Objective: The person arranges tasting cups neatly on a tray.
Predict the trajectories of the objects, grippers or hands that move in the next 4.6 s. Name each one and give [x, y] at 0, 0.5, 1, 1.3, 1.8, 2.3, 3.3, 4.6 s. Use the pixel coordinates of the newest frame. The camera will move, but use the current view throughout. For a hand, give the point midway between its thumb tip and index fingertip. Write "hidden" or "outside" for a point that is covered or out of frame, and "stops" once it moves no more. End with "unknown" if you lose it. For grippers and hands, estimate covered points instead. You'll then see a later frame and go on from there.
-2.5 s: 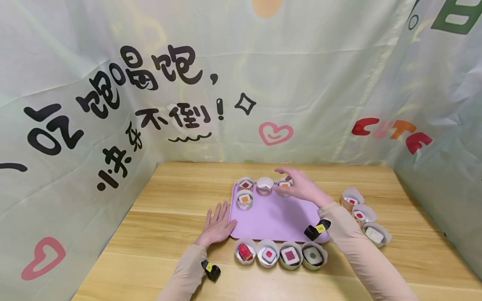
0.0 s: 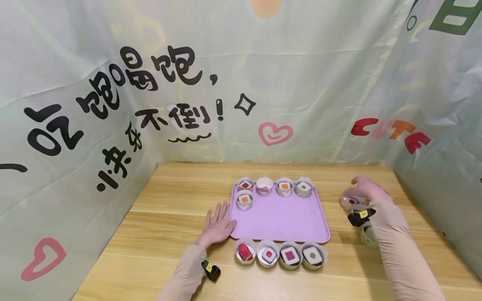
patterned tasting cup with red-centered sushi: [352, 200] [352, 200] [351, 200] [351, 200] [349, 200] [347, 201] [343, 193] [330, 182]

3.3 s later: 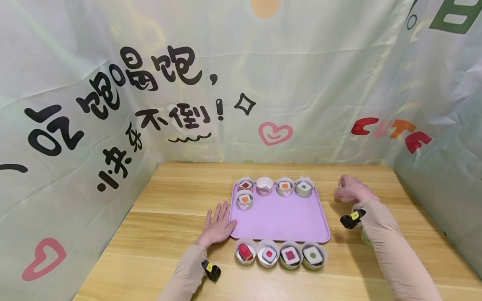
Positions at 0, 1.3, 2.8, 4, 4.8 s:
patterned tasting cup with red-centered sushi: [343, 192] [330, 182] [282, 194] [268, 203] [268, 203]
right hand: [343, 193] [329, 183] [283, 197] [272, 210] [267, 198]

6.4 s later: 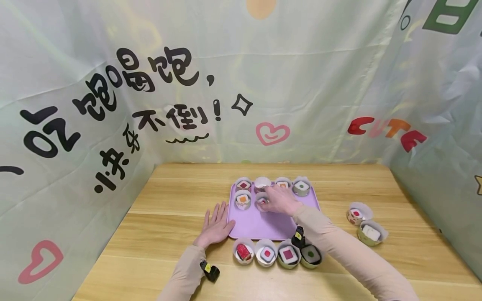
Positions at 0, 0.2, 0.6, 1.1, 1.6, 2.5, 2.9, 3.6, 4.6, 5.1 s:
right hand: [267, 204] [267, 203] [267, 203] [267, 202] [267, 203] [275, 201] [283, 194] [307, 190] [337, 192] [340, 193]

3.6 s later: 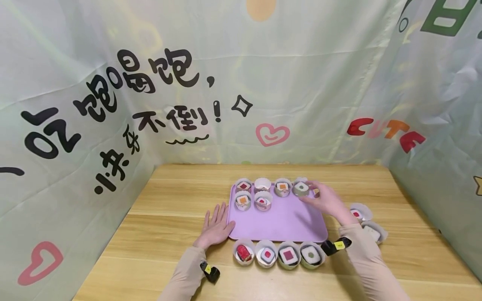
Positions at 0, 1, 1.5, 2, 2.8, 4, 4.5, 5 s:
floral tasting cup with red-centered sushi: [360, 214] [360, 214] [360, 214] [360, 214] [360, 214] [357, 215] [356, 213] [354, 206]
right hand: [307, 191] [337, 193] [340, 194] [343, 196] [349, 209] [358, 215] [357, 212] [353, 201]

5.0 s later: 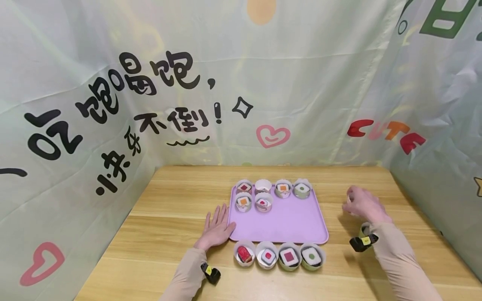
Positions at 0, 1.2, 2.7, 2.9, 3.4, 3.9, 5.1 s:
floral tasting cup with red-centered sushi: [354, 207] [326, 193] [292, 201] [290, 202] stops
right hand: [353, 203] [323, 193] [289, 200] [288, 201] [285, 203] [282, 204] [292, 203]

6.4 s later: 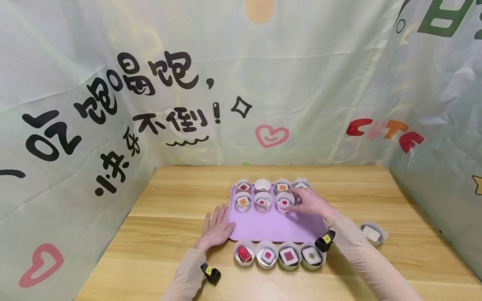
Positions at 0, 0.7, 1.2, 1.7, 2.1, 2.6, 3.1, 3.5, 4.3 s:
right hand: [291, 201] [300, 200] [308, 198] [319, 201] [331, 208] [344, 214] [355, 222] [359, 231] [366, 239]

